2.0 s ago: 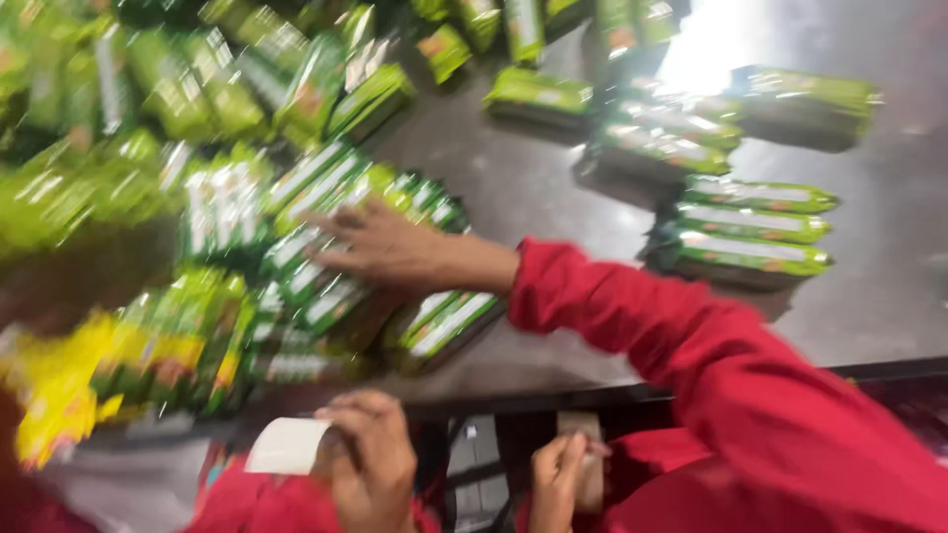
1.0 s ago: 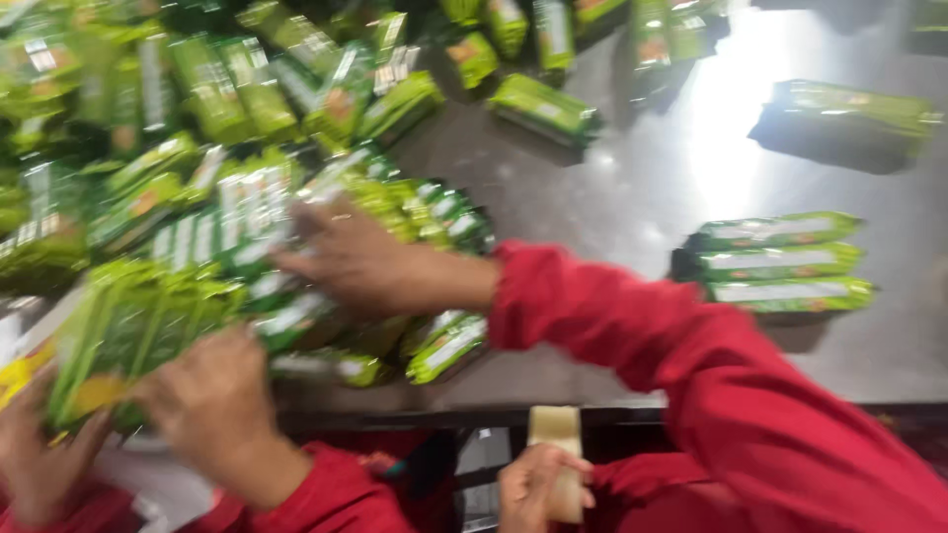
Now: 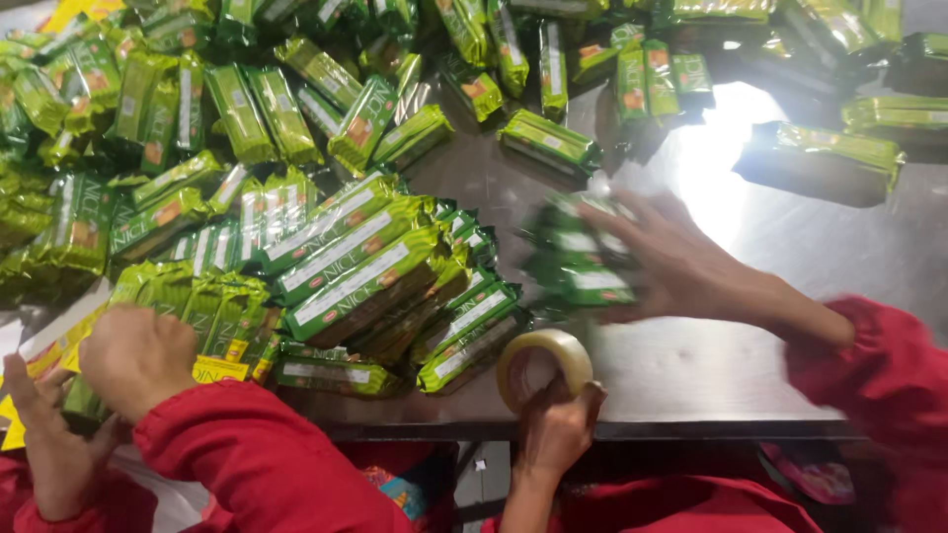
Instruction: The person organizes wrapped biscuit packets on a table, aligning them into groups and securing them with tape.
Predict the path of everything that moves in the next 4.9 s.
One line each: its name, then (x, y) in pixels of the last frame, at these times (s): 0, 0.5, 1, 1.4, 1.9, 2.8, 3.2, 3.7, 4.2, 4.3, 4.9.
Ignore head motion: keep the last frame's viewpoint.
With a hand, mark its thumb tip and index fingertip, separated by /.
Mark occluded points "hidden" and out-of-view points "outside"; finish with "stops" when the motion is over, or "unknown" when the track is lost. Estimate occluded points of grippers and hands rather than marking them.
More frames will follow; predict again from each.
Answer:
roll of clear tape: (544, 373) (542, 369) (534, 364) (514, 364) (509, 416) (501, 433) (498, 443) (515, 437) (513, 410) (518, 395) (527, 366)
bundle of three green biscuit packets: (590, 255) (278, 258) (278, 258) (278, 258) (278, 258) (278, 258) (278, 258) hidden hidden hidden hidden
bundle of three green biscuit packets: hidden (624, 294) (624, 294) (624, 294) (597, 288) (581, 279) (579, 283) (179, 276) (261, 228) stops
green biscuit packet: (631, 81) (631, 81) (592, 107) (641, 207) (666, 231) (666, 231) (666, 231) (666, 231) (666, 231) (666, 231) (659, 209)
green biscuit packet: (661, 77) (661, 77) (618, 94) (656, 181) (684, 206) (684, 206) (684, 206) (684, 206) (684, 206) (684, 206) (690, 192)
left hand: (593, 396)/(590, 390) (595, 392)/(589, 383) (588, 389)/(583, 377) (547, 386)/(558, 380) (526, 443)/(545, 438) (508, 462)/(532, 452) (506, 463)/(532, 458) (526, 466)/(550, 462) (527, 436)/(548, 431) (531, 417)/(550, 413) (552, 391)/(563, 386)
right hand: (603, 330)/(572, 210) (345, 196)/(323, 141) (596, 136)/(615, 83) (633, 275)/(634, 192) (610, 330)/(598, 258) (576, 335)/(557, 256) (587, 336)/(560, 251) (310, 308)/(161, 212) (690, 295)/(697, 282) (701, 311)/(708, 301) (630, 228)/(662, 176)

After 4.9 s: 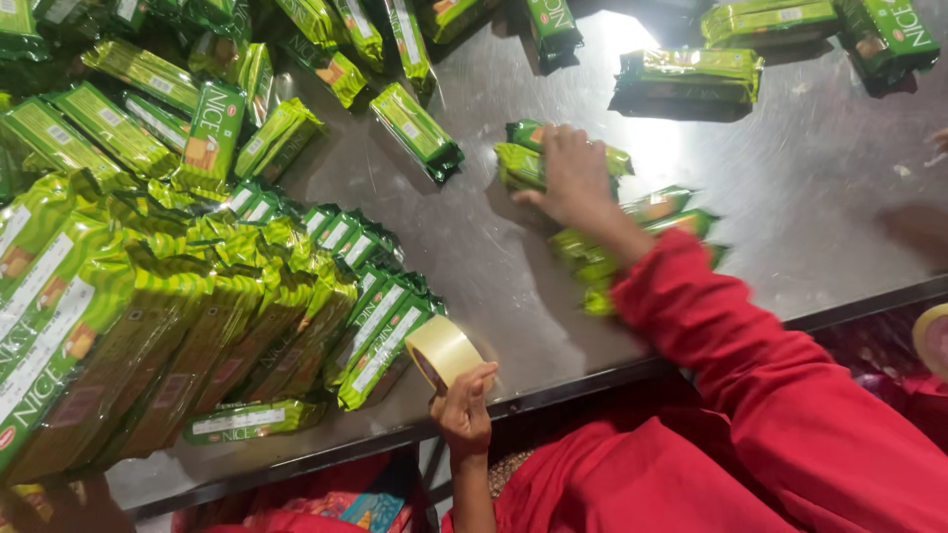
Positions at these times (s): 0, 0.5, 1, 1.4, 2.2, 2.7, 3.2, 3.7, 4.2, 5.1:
roll of clear tape: (449, 358) (440, 354) (449, 352) (452, 363) (454, 364) (441, 358) (437, 382) (432, 385) (433, 396) (416, 390)
bundle of three green biscuit packets: (637, 249) (637, 249) (612, 262) outside (34, 273) (34, 273) (34, 273) hidden hidden hidden
green biscuit packet: (416, 130) (416, 130) (416, 130) (408, 143) (392, 167) (541, 298) (531, 363) (546, 396) stops
green biscuit packet: (545, 170) (520, 193) (520, 193) (520, 193) (520, 193) (520, 193) (520, 193) (485, 207) (494, 247) (532, 361)
green biscuit packet: (570, 147) (526, 162) stops
left hand: (477, 378)/(490, 368) (467, 373)/(480, 364) (474, 371)/(489, 362) (489, 385)/(500, 374) (491, 381)/(500, 373) (474, 381)/(487, 371) (453, 407)/(473, 395) (447, 407)/(467, 394) (451, 423)/(469, 408) (439, 412)/(457, 395)
right hand: (530, 192)/(549, 133) (586, 178)/(567, 172) (607, 322)/(568, 227) (151, 373)/outside (393, 167)/(410, 132) (585, 316)/(608, 260) (561, 369)/(549, 324) (478, 223)/(493, 189) (585, 221)/(568, 195) (576, 368)/(539, 333)

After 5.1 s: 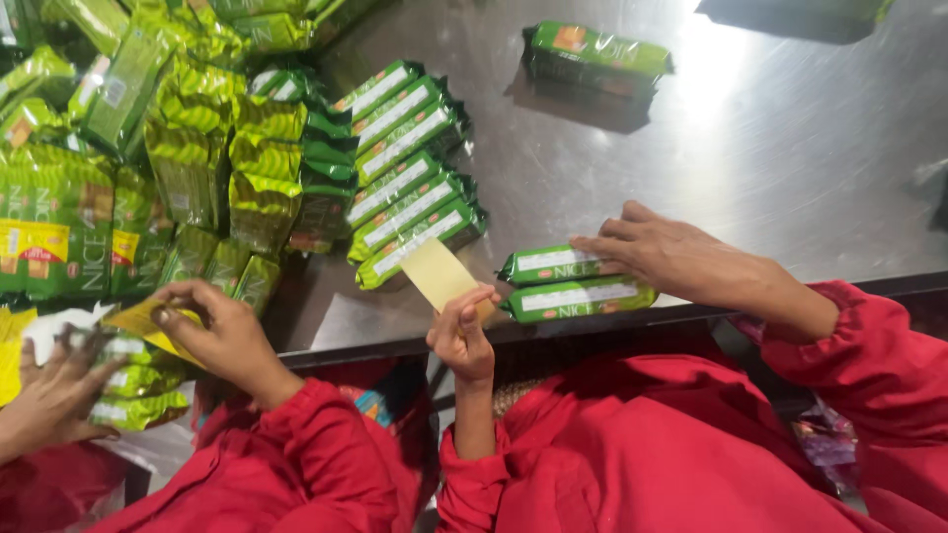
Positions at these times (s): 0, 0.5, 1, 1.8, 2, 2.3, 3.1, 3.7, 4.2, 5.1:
roll of clear tape: (446, 281) (450, 294) (455, 293) (456, 280) (460, 289) (448, 306) (570, 349) (595, 380) (579, 375) (554, 153)
green biscuit packet: (581, 301) (581, 301) (581, 301) (581, 301) (581, 301) (581, 301) (581, 301) (581, 301) (569, 298) (581, 276)
green biscuit packet: (566, 265) (570, 259) (570, 259) (570, 259) (570, 259) (570, 259) (570, 259) (570, 259) (561, 264) (571, 245)
green biscuit packet: (598, 55) (567, 80) (521, 193) (559, 228) (560, 231) (560, 234) (578, 214) (578, 214) (556, 229) (571, 205)
left hand: (467, 303)/(484, 292) (221, 329)/(221, 317) (232, 342)/(222, 319) (211, 381)/(210, 357) (212, 362)/(208, 325) (253, 331)/(225, 269) (209, 329)/(229, 314) (200, 350)/(171, 292) (378, 382)/(327, 327) (542, 109)/(540, 96)
right hand: (609, 280)/(575, 242) (559, 120)/(571, 75) (540, 187)/(524, 152) (567, 240)/(549, 192) (580, 249)/(546, 208) (582, 268)/(540, 211) (567, 263)/(568, 246) (572, 204)/(565, 183) (611, 323)/(594, 223) (599, 236)/(588, 183)

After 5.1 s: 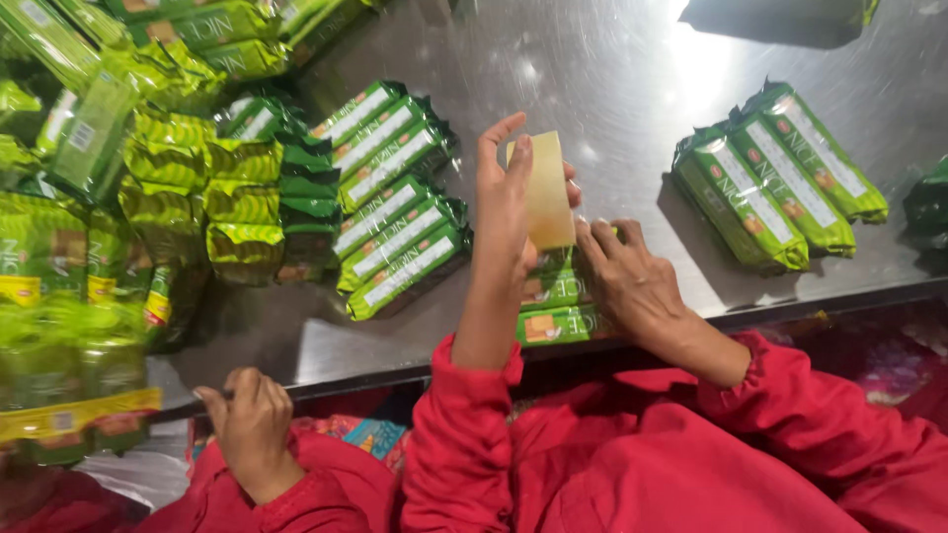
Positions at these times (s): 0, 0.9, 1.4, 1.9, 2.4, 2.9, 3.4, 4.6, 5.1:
roll of clear tape: (542, 191) (577, 424) (580, 436) (441, 455) (472, 334) (348, 352) (473, 266) (479, 262) (418, 231)
green biscuit packet: (575, 324) (564, 352) (551, 344) (530, 368) (375, 358) (375, 358) hidden hidden hidden
green biscuit packet: (563, 289) (553, 314) (542, 310) (510, 329) (353, 323) (353, 323) hidden hidden hidden
green biscuit packet: (560, 258) (549, 276) (546, 274) (495, 290) (335, 287) (335, 287) hidden hidden hidden
bundle of three green biscuit packets: (781, 178) (781, 178) (781, 178) (781, 178) (781, 178) (439, 271) (278, 306) stops
left hand: (527, 145)/(526, 126) (556, 381)/(581, 380) (575, 398)/(599, 411) (434, 453)/(470, 444) (519, 343)/(526, 334) (372, 349)/(378, 334) (195, 425)/(235, 379) (304, 302)/(271, 276) (479, 236)/(469, 215)
right hand: (594, 273)/(581, 218) (600, 408)/(568, 379) (573, 366)/(529, 256) (571, 371)/(477, 268) (414, 298)/(392, 198) (484, 282)/(497, 228) outside outside outside

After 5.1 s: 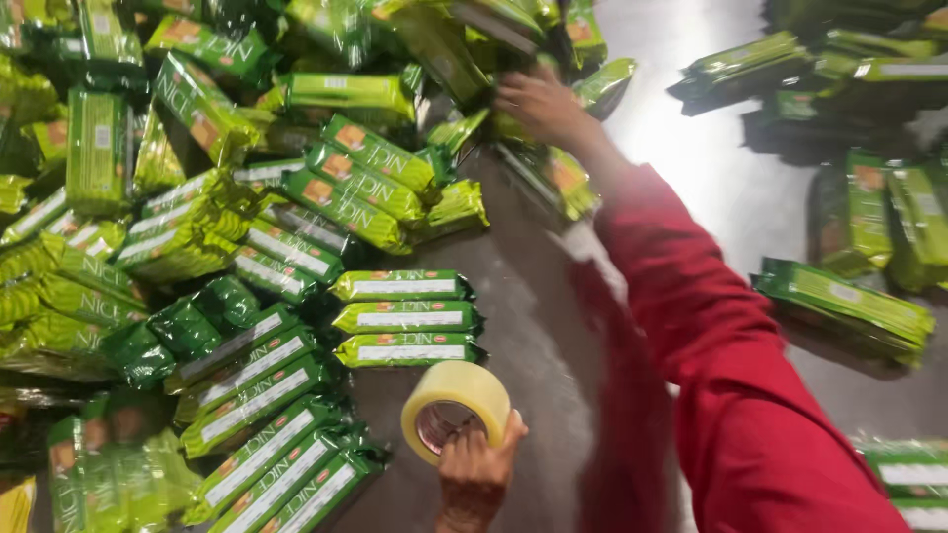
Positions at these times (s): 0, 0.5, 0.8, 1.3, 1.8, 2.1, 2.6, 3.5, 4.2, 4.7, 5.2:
roll of clear tape: (455, 413) (457, 400) (462, 384) (427, 392) (426, 407) (449, 451) (439, 506) (428, 510) (427, 532) (421, 523) (427, 502)
green biscuit packet: (456, 136) (456, 136) (482, 117) (631, 326) (584, 406) outside outside stops
green biscuit packet: (447, 210) (447, 210) (447, 210) (447, 210) (447, 210) (447, 210) (491, 224) (576, 515) outside stops
green biscuit packet: hidden hidden hidden (741, 269) (738, 307) (738, 307) (738, 307) (738, 307) (738, 307) (639, 317) (566, 458)
left hand: (514, 424)/(509, 404) (517, 412)/(507, 399) (512, 397)/(506, 393) (481, 391)/(480, 381) (479, 412)/(477, 401) (485, 471)/(492, 459) (460, 518)/(477, 502) (445, 523)/(459, 504) outside/(460, 517) outside/(454, 510) outside/(247, 474)
right hand: (505, 117)/(493, 104) (546, 172)/(509, 141) (444, 175)/(428, 134) (661, 277)/(658, 260) (606, 412)/(604, 360) outside/(570, 522) (528, 226)/(526, 192) (534, 444)/(503, 395) (560, 444)/(556, 427) (656, 304)/(679, 295) (577, 433)/(585, 382)

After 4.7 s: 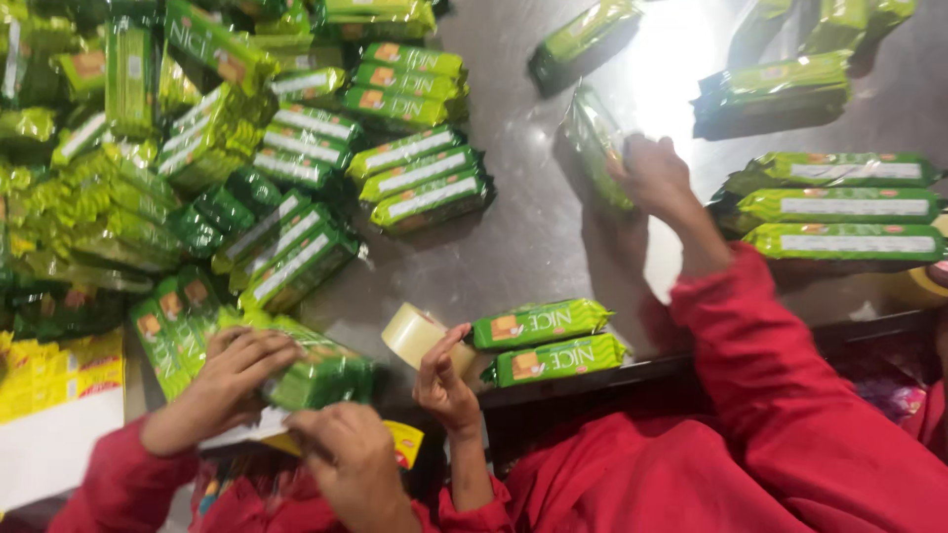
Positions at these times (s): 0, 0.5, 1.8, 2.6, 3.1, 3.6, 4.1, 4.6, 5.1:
roll of clear tape: (427, 341) (431, 345) (429, 344) (574, 422) (590, 438) (574, 449) (517, 272) (497, 249) (552, 444)
green biscuit packet: (555, 360) (555, 360) (555, 360) (555, 360) (555, 360) (555, 360) (546, 370) (539, 370) (537, 379)
green biscuit packet: (539, 323) (539, 323) (539, 323) (539, 323) (539, 323) (539, 323) (545, 342) (531, 335) (524, 346)
green biscuit packet: (600, 145) (543, 255) (532, 310) (545, 302) (545, 302) (545, 302) (544, 314) (522, 306) (513, 313)
left hand: (444, 353)/(454, 332) (252, 385)/(266, 329) (249, 449)/(201, 399) (151, 457)/(129, 427) (139, 387)/(155, 377) (513, 432)/(496, 401) (533, 297)/(471, 236) (476, 211)/(482, 195) (277, 508)/(242, 452)
right hand: (618, 152)/(639, 143) (555, 265)/(558, 220) (565, 349)/(524, 289) (560, 391)/(572, 373) (542, 269)/(544, 241) (609, 401)/(562, 302) (588, 279)/(594, 289) (554, 319)/(539, 270) (555, 328)/(552, 284)

